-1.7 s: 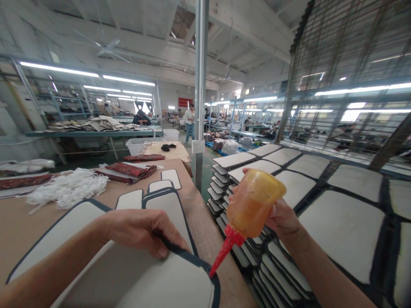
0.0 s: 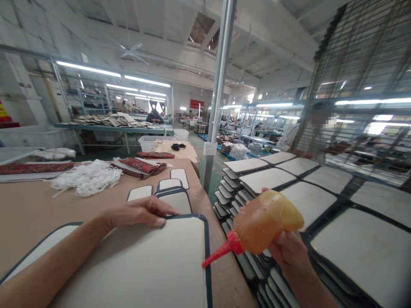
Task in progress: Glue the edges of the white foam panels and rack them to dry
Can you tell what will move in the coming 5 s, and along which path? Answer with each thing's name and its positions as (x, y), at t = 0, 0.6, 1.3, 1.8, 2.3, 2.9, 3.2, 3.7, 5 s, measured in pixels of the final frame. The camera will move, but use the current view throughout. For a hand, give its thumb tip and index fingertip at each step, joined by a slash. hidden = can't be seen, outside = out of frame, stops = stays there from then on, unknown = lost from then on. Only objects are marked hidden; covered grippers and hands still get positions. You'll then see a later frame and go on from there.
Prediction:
amber glue bottle with red nozzle: (263, 222) (260, 224) (266, 225) (275, 220) (274, 216) (264, 215) (260, 214) (254, 216) (250, 223)
white foam panel with dark border: (141, 265) (137, 263) (145, 250) (166, 228) (173, 225) (171, 229) (169, 229) (167, 230) (161, 233)
left hand: (167, 226)/(183, 224) (165, 218)/(181, 211) (164, 207)/(175, 201) (166, 200)/(172, 189) (172, 202)/(175, 190) (171, 200)/(171, 188) (170, 197)/(172, 185) (168, 192)/(170, 182) (169, 187)/(172, 180)
right hand: (278, 228)/(260, 192) (274, 228)/(259, 195) (280, 231)/(267, 197) (282, 225)/(291, 202) (279, 222)/(291, 200) (269, 221)/(279, 196) (265, 220)/(278, 194) (259, 221)/(270, 193) (256, 232)/(262, 198)

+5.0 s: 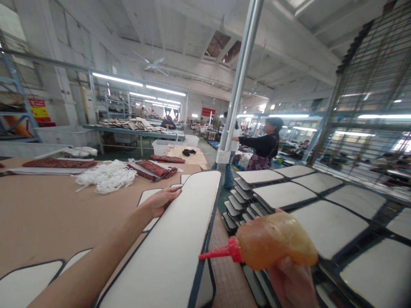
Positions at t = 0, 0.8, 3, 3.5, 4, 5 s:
amber glue bottle with red nozzle: (272, 241) (267, 247) hidden hidden (213, 247) (213, 249)
white foam panel with dark border: (175, 240) (174, 239) (162, 198) (171, 206) (180, 215) (182, 241)
left hand: (185, 193)/(187, 186) (180, 191)/(182, 187) (140, 185)/(145, 185) unknown
right hand: (282, 253)/(284, 216) (277, 257)/(265, 221) unknown

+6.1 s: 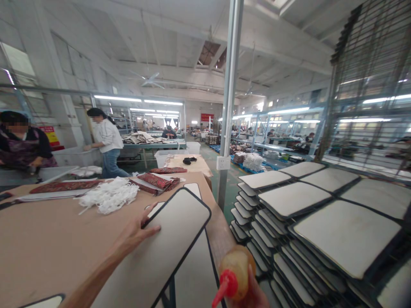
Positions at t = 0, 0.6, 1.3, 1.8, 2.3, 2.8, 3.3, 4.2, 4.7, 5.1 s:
amber glue bottle with red nozzle: (236, 272) (259, 222) (258, 232) (257, 234) (259, 243) (259, 245) (267, 242) (266, 243) (262, 246) (259, 248)
white foam panel with dark border: (157, 248) outside outside outside outside outside (130, 290) (150, 272) (153, 272) (154, 272)
left hand: (160, 223)/(160, 205) (130, 278)/(155, 244) (120, 281)/(148, 248) (122, 276)/(149, 244) (124, 271)/(150, 242) (122, 260)/(147, 237) (127, 254)/(145, 232) (142, 249)/(149, 228) (150, 247)/(157, 226) (153, 242)/(158, 223)
right hand: (249, 266)/(233, 262) (269, 225)/(265, 198) (270, 240)/(263, 202) (271, 241)/(258, 200) (275, 251)/(253, 205) (275, 257)/(255, 208) (279, 253)/(273, 208) (268, 249)/(284, 219) (266, 253)/(279, 223) (264, 255)/(275, 222)

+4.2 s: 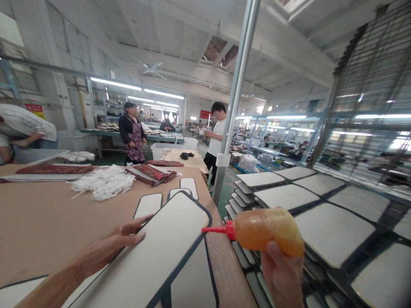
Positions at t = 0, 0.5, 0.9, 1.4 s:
amber glue bottle with red nozzle: (265, 231) (260, 233) (258, 235) (256, 237)
left hand: (146, 232)/(150, 215) (155, 229)/(159, 213) (158, 225)/(159, 210) (163, 221)/(163, 207)
right hand: (267, 235)/(282, 212) (265, 239)/(277, 215) (263, 240)/(274, 214) (261, 243)/(270, 216)

